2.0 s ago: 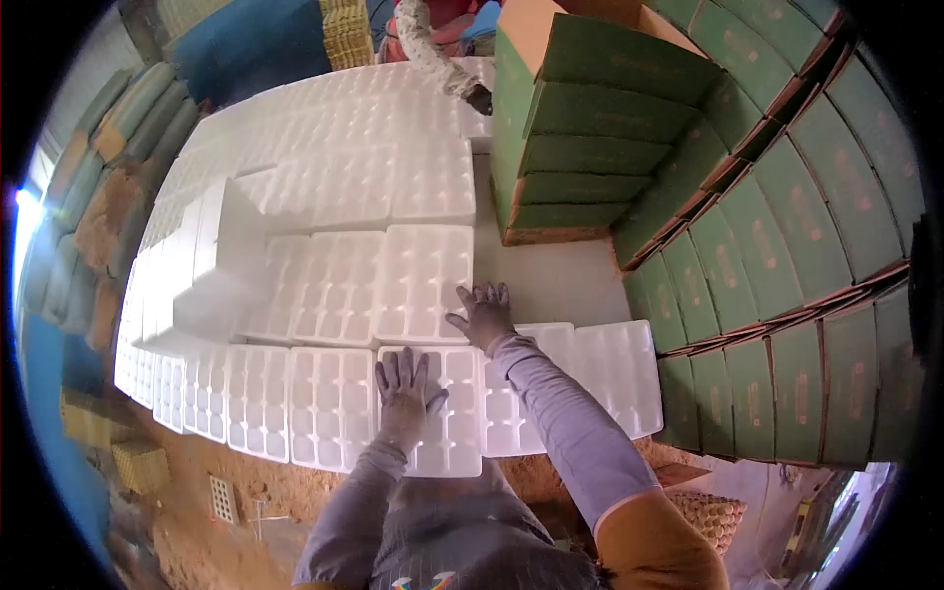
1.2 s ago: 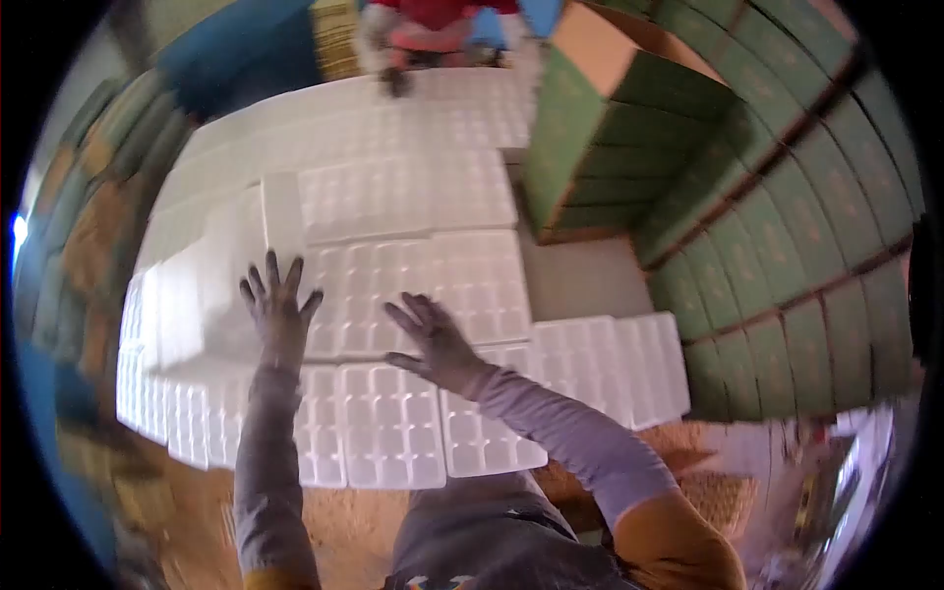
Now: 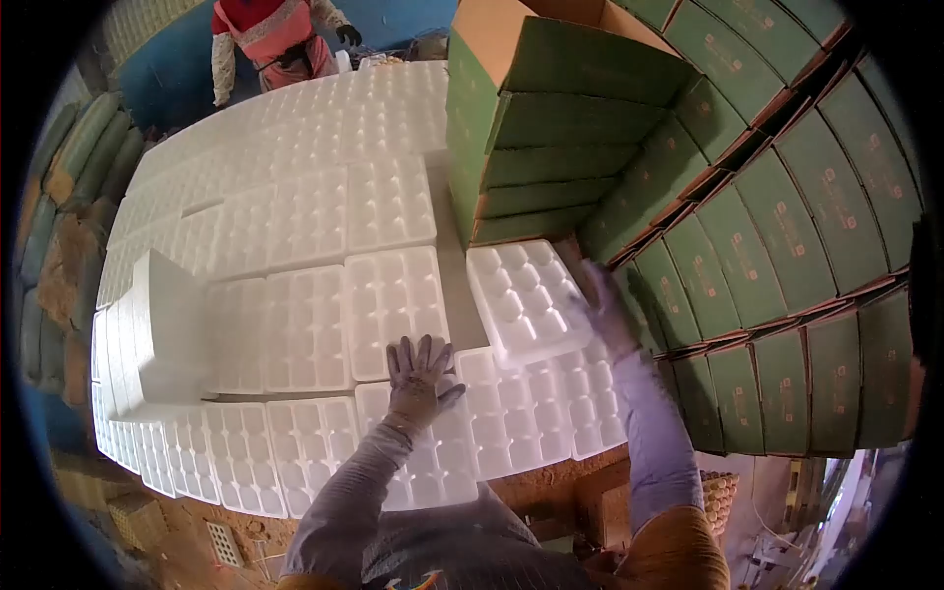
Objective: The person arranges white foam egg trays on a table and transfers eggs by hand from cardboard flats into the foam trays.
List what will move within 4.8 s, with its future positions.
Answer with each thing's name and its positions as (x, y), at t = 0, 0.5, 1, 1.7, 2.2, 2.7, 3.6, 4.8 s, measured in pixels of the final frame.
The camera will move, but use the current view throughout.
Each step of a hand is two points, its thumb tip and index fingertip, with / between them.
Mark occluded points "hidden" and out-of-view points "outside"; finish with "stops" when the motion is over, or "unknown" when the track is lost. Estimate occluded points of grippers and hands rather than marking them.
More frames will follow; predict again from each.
white foam egg tray: (528, 299) (524, 293) (547, 367) (546, 362) (546, 362) (546, 362) (546, 362) (544, 315)
stack of green cardboard boxes: (553, 125) (553, 125) (553, 125) (554, 116) (525, 117) (505, 114) (575, 129) (554, 113)
left hand: (461, 389)/(445, 344) (462, 389)/(448, 345) (455, 378)/(441, 339) (459, 186)/(460, 189) (427, 149)/(441, 166) (477, 217)/(459, 216) (488, 163)/(499, 180) (492, 479)/(494, 438)
right hand: (565, 298)/(584, 260) (530, 356)/(523, 311) (531, 450)/(525, 412) (578, 221)/(581, 208) (556, 266)/(558, 246) (561, 201)/(565, 186) (578, 216)/(577, 210) (520, 358)/(515, 331)

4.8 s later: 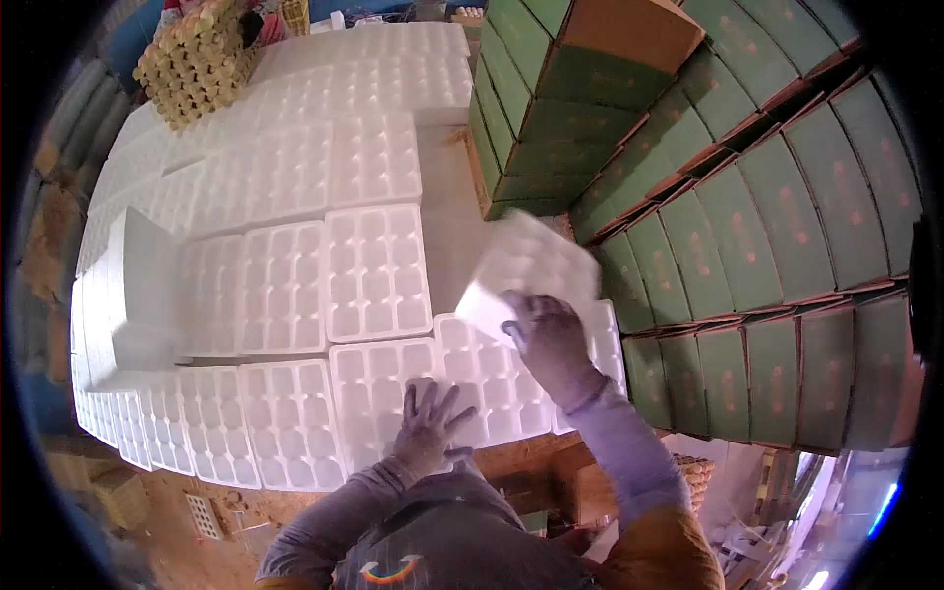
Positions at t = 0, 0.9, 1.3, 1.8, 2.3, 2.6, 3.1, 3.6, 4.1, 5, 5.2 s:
white foam egg tray: (531, 280) (496, 255) stops
stack of white foam trays: (125, 302) (125, 302) (127, 312) (248, 316) (530, 544) (602, 483) (627, 376) stops
white foam egg tray: hidden hidden hidden hidden hidden hidden (148, 393) (148, 393) (152, 383) (128, 399) (128, 399)
left hand: (470, 451)/(474, 408) (225, 438)/(179, 414) (97, 391)/(101, 375) (156, 404)/(157, 384) (507, 563)/(528, 535) (622, 508)/(637, 477) (408, 541)/(411, 528) (201, 502)/(205, 484) (143, 443)/(148, 422) (79, 372)/(92, 377) (71, 348)/(83, 350)
right hand: (504, 325)/(501, 295) (372, 283)/(376, 241) (152, 319)/(160, 281) (326, 453)/(345, 403) outside/(515, 574) (572, 533)/(566, 508) (506, 486)/(500, 483) (378, 497)/(372, 474) (270, 506)/(264, 485) (218, 495)/(222, 482) (181, 491)/(191, 478)

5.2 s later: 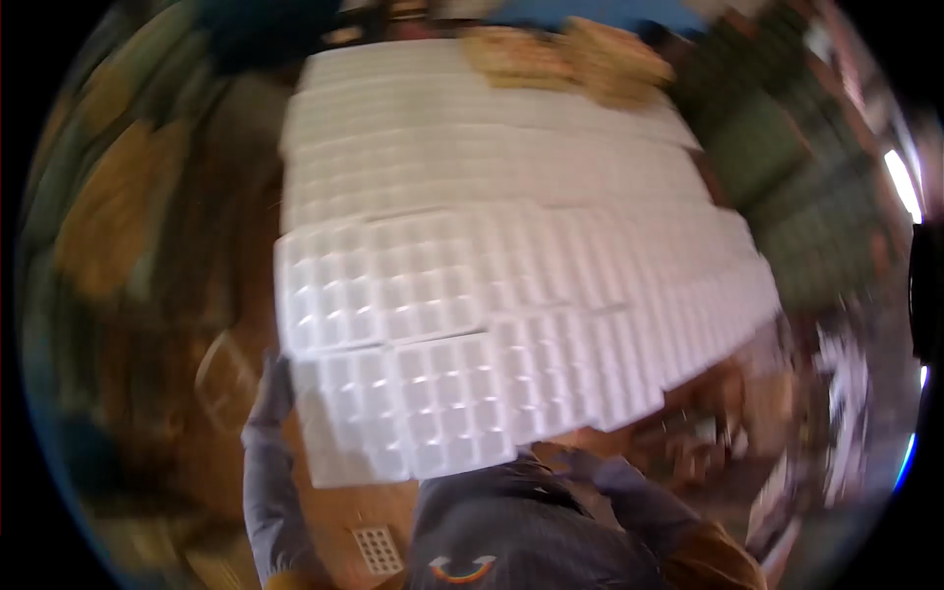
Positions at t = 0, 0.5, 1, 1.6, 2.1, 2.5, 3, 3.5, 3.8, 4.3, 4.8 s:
stack of cardboard egg flats: (768, 393) (768, 393) (768, 393) (768, 393) (768, 393) (768, 393) (755, 392) (747, 391) (745, 394) (761, 402) (786, 404)
brown cardboard egg flat: hidden hidden (783, 389) (783, 389) (783, 389) (783, 389) (767, 390) (759, 388) (758, 391) (774, 397) (797, 400)
handful of three brown eggs: hidden hidden hidden hidden hidden (773, 366) (764, 360) (755, 356) (753, 360) (765, 366) (792, 380)
handful of three brown eggs: hidden hidden hidden hidden hidden (772, 375) (763, 374) (755, 371) (753, 375) (769, 383) (799, 391)
handful of three brown eggs: hidden hidden hidden hidden hidden (776, 385) (765, 389) (756, 387) (755, 390) (772, 397) (804, 402)
handful of three brown eggs: hidden hidden hidden hidden hidden (776, 393) (765, 402) (756, 400) (756, 402) (774, 410) (807, 412)
handful of three brown eggs: hidden hidden hidden hidden hidden (776, 403) (767, 415) (758, 414) (758, 415) (777, 423) (811, 421)
handful of three brown eggs: hidden hidden hidden hidden hidden (776, 411) (771, 423) (762, 423) (762, 424) (781, 432) (815, 426)
brown egg: hidden hidden hidden hidden hidden (768, 404) (754, 419) (752, 410) (750, 412) (768, 429) (797, 439)
brown egg: hidden hidden hidden hidden hidden (768, 414) (757, 431) (752, 423) (751, 425) (770, 442) (801, 446)
left hand: (274, 354)/(294, 356) (313, 332)/(325, 309) (716, 378)/(709, 371) (778, 336)/(777, 347) (780, 336)/(774, 336) (770, 341)/(760, 345) (750, 357)/(743, 359) (743, 353)/(736, 356) (744, 354)/(737, 358) (758, 360)/(752, 365) (787, 365)/(784, 370)
right hand: (555, 476)/(551, 458) (587, 426)/(589, 417) (644, 472)/(639, 464) (739, 427)/(729, 427) (762, 405)/(755, 404) (763, 420)/(760, 421) (760, 424)/(757, 421) (750, 424)/(746, 422) (750, 422)/(746, 420) (770, 427)/(765, 425) (766, 404)/(759, 402)

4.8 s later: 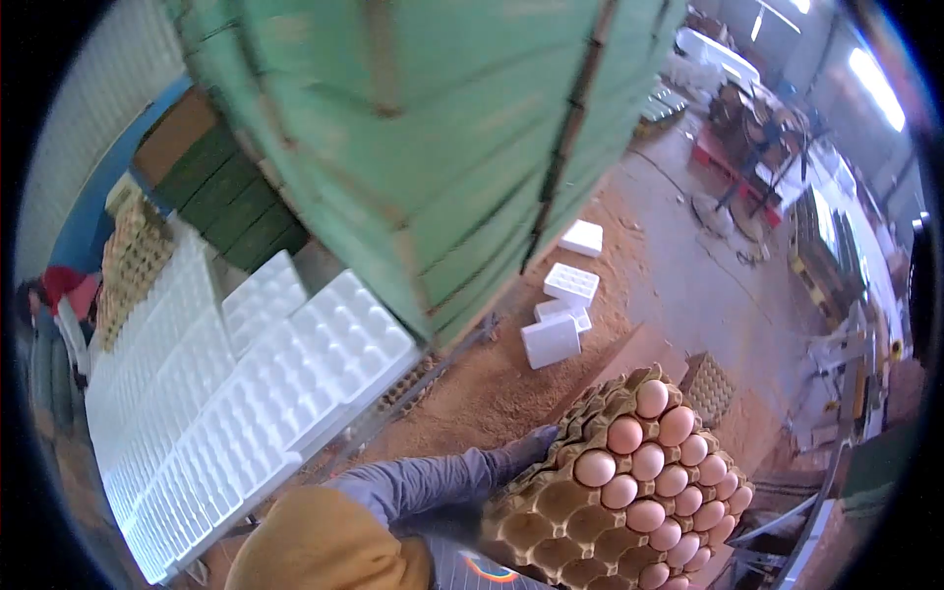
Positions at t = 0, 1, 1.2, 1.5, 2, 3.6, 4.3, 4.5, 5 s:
stack of cardboard egg flats: (619, 494) (309, 334) (318, 325) (267, 339) (274, 344) stops
brown cardboard egg flat: (627, 501) (287, 338) (300, 325) (249, 324) (166, 338) (138, 532) stops
handful of three brown eggs: (624, 435) (225, 343) (250, 331) (223, 306) (150, 314) (114, 526) (111, 525) (119, 525) (124, 533)
handful of three brown eggs: (647, 460) (244, 319) (266, 310) (230, 290) (149, 305) (114, 523) (117, 521) (122, 522) (128, 530)
handful of three brown eggs: (671, 481) (269, 289) (289, 282) (243, 267) (156, 286) (115, 515) stops
handful of three brown eggs: (689, 500) (294, 264) (310, 259) (257, 249) (160, 270) (117, 515) stops
handful of three brown eggs: (710, 515) (307, 232) (320, 234) (257, 229) (151, 259) (118, 510) stops
handful of three brown eggs: (723, 530) (336, 206) (346, 210) (273, 210) (161, 233) (118, 504) stops
brown egg: (653, 575) (379, 313) (389, 300) (312, 280) (179, 290) (134, 542) stops
brown egg: (676, 584) (402, 281) (409, 270) (314, 256) (165, 281) (135, 538) stops
left hand: (556, 436)/(570, 437) (219, 384)/(239, 371) (231, 387)/(241, 371) (167, 376)/(190, 369) (162, 374)/(170, 356) (111, 531)/(108, 521) (92, 512)/(96, 510) (115, 531)/(107, 515) (123, 546)/(116, 531)
right hand: (538, 521)/(529, 513) (453, 295)/(455, 291) (438, 285)/(441, 284) (397, 243)/(402, 239) (172, 256)/(186, 236) (97, 508)/(98, 495) (113, 525)/(111, 510) (118, 527)/(115, 511) (126, 540)/(119, 528)

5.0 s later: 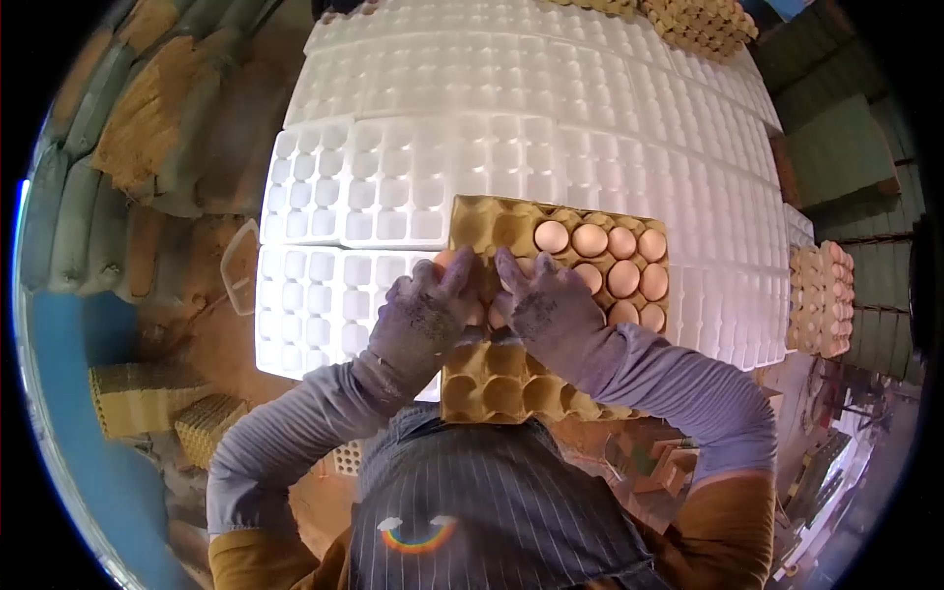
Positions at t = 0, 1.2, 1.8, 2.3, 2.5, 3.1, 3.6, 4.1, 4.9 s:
handful of three brown eggs: (450, 288) (269, 333) stops
handful of three brown eggs: (504, 295) (293, 356) (310, 344) stops
handful of three brown eggs: (552, 251) (552, 251) (552, 251) (563, 271) (553, 275) (537, 296) (508, 348) (370, 365) (244, 287)
handful of three brown eggs: (587, 277) (587, 277) (587, 277) (584, 278) (609, 272) (578, 282) (608, 269) (608, 305) (312, 286)
left hand: (469, 334)/(473, 291) (257, 336)/(258, 309) (369, 318)/(372, 282) (537, 212)/(540, 191) (564, 280)/(555, 245) (558, 341)/(550, 295) (481, 306)/(529, 318) (337, 346)/(368, 344) (245, 273)/(242, 249)
right hand: (516, 328)/(519, 294) (283, 362)/(276, 349) (375, 436)/(365, 416) (599, 246)/(601, 212) (655, 215)/(635, 201) (596, 287)/(600, 262) (621, 278)/(614, 265) (593, 341)/(598, 300) (292, 276)/(294, 256)

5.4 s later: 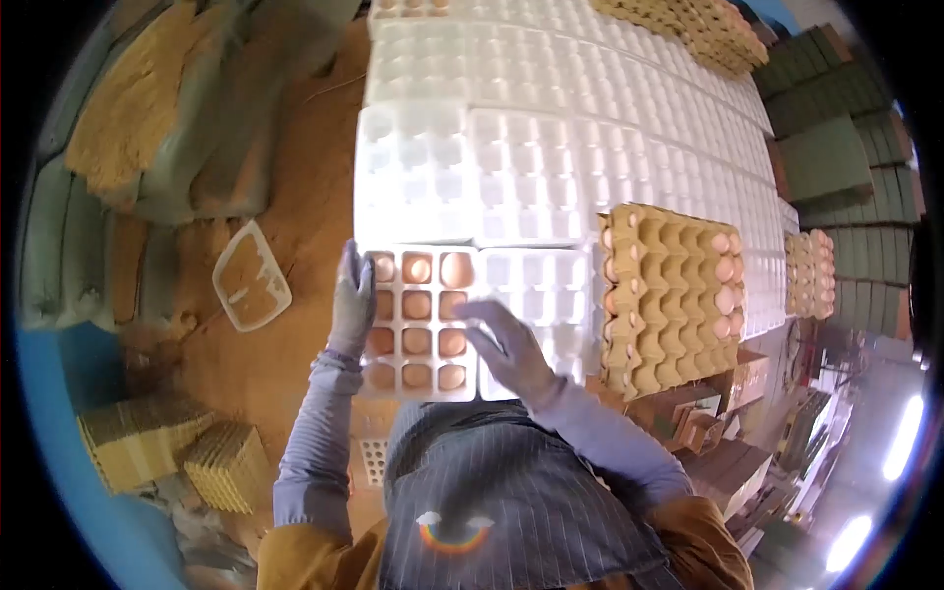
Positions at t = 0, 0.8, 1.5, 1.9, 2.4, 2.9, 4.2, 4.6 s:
handful of three brown eggs: (724, 270) (724, 270) (729, 271) (721, 282) (674, 303) (360, 204) (476, 203) (476, 203)
handful of three brown eggs: (737, 270) (737, 270) (777, 269) (770, 287) (745, 290) (449, 201) (503, 206) (503, 206)
brown egg: (720, 327) (720, 327) (720, 327) (720, 327) (720, 327) hidden (721, 325) (699, 287)
brown egg: (734, 323) (734, 323) (734, 323) (734, 323) hidden hidden (734, 325) (744, 302)
left hand: (374, 260)/(359, 236) (662, 237)/(671, 214) (726, 271)/(726, 248) (720, 307)/(725, 274) (678, 295)/(651, 277) (388, 225)/(372, 193) (719, 329)/(729, 303) (710, 298)/(702, 286)
right hand: (469, 333)/(459, 311) (746, 254)/(748, 233) (766, 279)/(764, 261) (763, 301)/(759, 280) (754, 293)/(731, 277) (451, 227)/(444, 201) (735, 335)/(745, 303) (766, 288)/(743, 271)

